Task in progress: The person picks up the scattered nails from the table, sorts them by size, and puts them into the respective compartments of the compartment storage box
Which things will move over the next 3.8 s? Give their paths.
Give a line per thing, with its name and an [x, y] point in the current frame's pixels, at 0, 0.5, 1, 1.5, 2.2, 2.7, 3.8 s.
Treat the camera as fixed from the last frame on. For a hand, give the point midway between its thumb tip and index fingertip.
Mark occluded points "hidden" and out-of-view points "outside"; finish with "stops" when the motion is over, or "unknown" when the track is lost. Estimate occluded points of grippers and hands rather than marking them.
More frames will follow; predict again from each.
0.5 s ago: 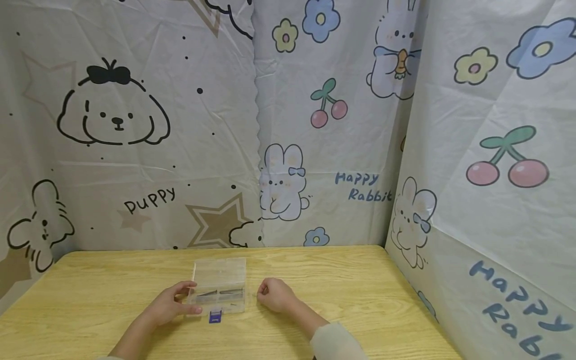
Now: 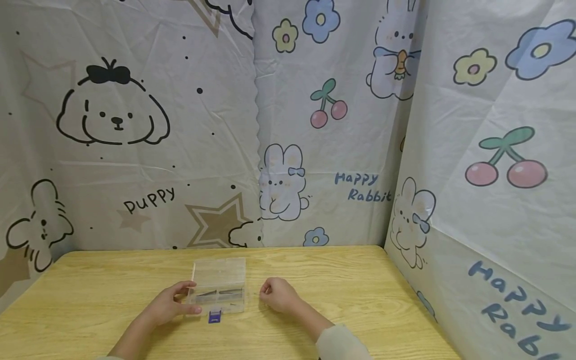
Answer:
small metal nail: [257, 293] [256, 292] [252, 292] [247, 292] [236, 291] [228, 291] [224, 293]
right hand: [262, 293] [261, 293] [257, 292] [253, 292] [243, 294] [236, 295] [232, 295]

